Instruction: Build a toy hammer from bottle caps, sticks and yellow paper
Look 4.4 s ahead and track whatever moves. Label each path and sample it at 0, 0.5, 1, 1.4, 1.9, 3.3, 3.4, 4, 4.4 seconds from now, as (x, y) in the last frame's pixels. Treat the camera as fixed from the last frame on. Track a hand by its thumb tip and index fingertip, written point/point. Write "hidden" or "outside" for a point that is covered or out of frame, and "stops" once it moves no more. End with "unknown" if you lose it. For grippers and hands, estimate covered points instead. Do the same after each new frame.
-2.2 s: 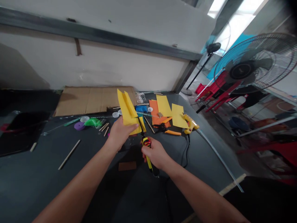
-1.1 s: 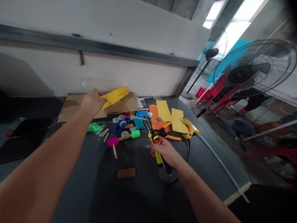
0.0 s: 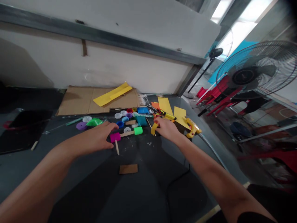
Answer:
small yellow paper strip: (154, 129) (150, 130) (149, 146) (149, 150) stops
stick assembly with pink and green caps: (127, 134) (130, 137) (135, 138) (134, 139) (135, 142) (136, 138) stops
yellow hot glue gun: (192, 127) (192, 127) (192, 127) (192, 127) (192, 127) (198, 125) (198, 125) (163, 134) (163, 130)
long translucent glue stick: (217, 155) (217, 155) (217, 155) (217, 155) (217, 155) hidden hidden (194, 140) (194, 139)
left hand: (113, 144)/(119, 130) (118, 142)/(119, 134) (124, 143)/(122, 138) (123, 147)/(122, 140) (125, 147)/(124, 139) (126, 142)/(125, 138) stops
right hand: (157, 128)/(154, 123) (155, 128)/(154, 133) (153, 141)/(152, 144) (152, 137)/(150, 133) (141, 150)/(135, 144) (197, 128)/(199, 129) (198, 128)/(199, 128) (164, 143)/(163, 137) (162, 138)/(159, 133)

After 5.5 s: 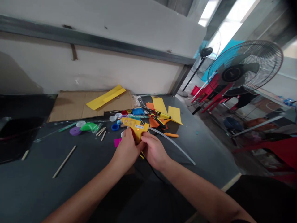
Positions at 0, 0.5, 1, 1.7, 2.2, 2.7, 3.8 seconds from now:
yellow hot glue gun: (136, 128) (127, 120) (130, 120) stops
long translucent glue stick: (174, 143) (146, 127) stops
left hand: (143, 139)/(137, 135) (131, 131)/(128, 129) (133, 131)/(128, 128) (133, 132)/(129, 129) (132, 132)/(128, 131) (133, 133)/(129, 131) (131, 130)/(127, 127)
right hand: (141, 138)/(146, 141) (151, 131)/(148, 124) (149, 132)/(145, 133) (150, 133)/(149, 140) (151, 133)/(149, 140) (150, 133)/(149, 141) (149, 135)/(145, 136)

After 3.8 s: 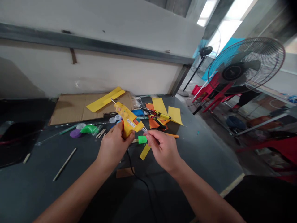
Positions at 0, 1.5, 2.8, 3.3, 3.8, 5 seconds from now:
yellow hot glue gun: (129, 121) (133, 122) (133, 122) (133, 123) (132, 122) (135, 124)
long translucent glue stick: (145, 130) (168, 170) (170, 174) (168, 170) (170, 172) (152, 137)
left hand: (130, 132)/(126, 129) (132, 134)/(129, 131) (133, 134)/(131, 130) (132, 134)/(130, 129) (132, 134)/(130, 132) (135, 135)/(132, 129)
right hand: (148, 136)/(144, 137) (147, 133)/(147, 141) (147, 134)/(148, 140) (146, 131)/(145, 135) (147, 133)/(149, 140) (153, 132)/(152, 131)

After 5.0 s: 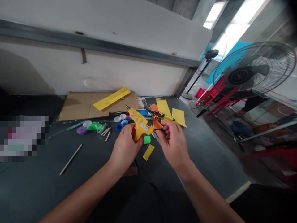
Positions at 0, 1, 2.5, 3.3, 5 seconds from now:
yellow hot glue gun: (141, 125) (161, 134) (158, 143) (159, 140) (161, 138)
long translucent glue stick: (157, 138) (194, 168) (200, 176) (199, 166) (197, 159)
small brown cardboard piece: hidden (130, 126) (75, 158) hidden (86, 155)
left hand: (140, 135)/(137, 129) (126, 123)/(128, 123) (72, 149)/(77, 148) (107, 129)/(107, 131) unknown
right hand: (158, 133)/(157, 132) (165, 134)/(157, 137) (160, 143)/(154, 149) (159, 140)/(151, 140) (160, 141)/(153, 137)

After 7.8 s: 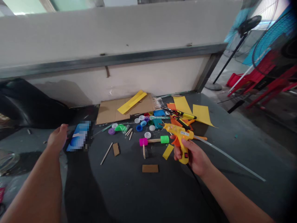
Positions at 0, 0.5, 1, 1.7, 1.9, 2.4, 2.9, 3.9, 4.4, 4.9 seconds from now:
yellow hot glue gun: (182, 136) (180, 138) (179, 139) (178, 139) (179, 140) (178, 141) (176, 142) stops
long translucent glue stick: (230, 158) (230, 160) (229, 160) (226, 158) (228, 160) (225, 158) (223, 160) (229, 160) (224, 158) (223, 157)
right hand: (181, 139)/(171, 139) (180, 141)/(170, 140) (178, 142)/(169, 143) (173, 143)/(169, 142) (174, 144)/(171, 143) (179, 142)/(172, 143) (174, 144)/(169, 145) stops

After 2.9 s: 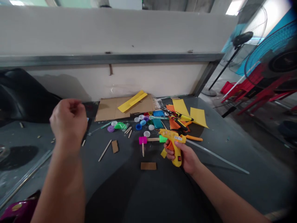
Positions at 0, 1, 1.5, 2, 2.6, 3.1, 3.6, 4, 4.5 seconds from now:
left hand: (81, 104)/(81, 100) (77, 126)/(73, 123) (76, 126)/(68, 123) unknown

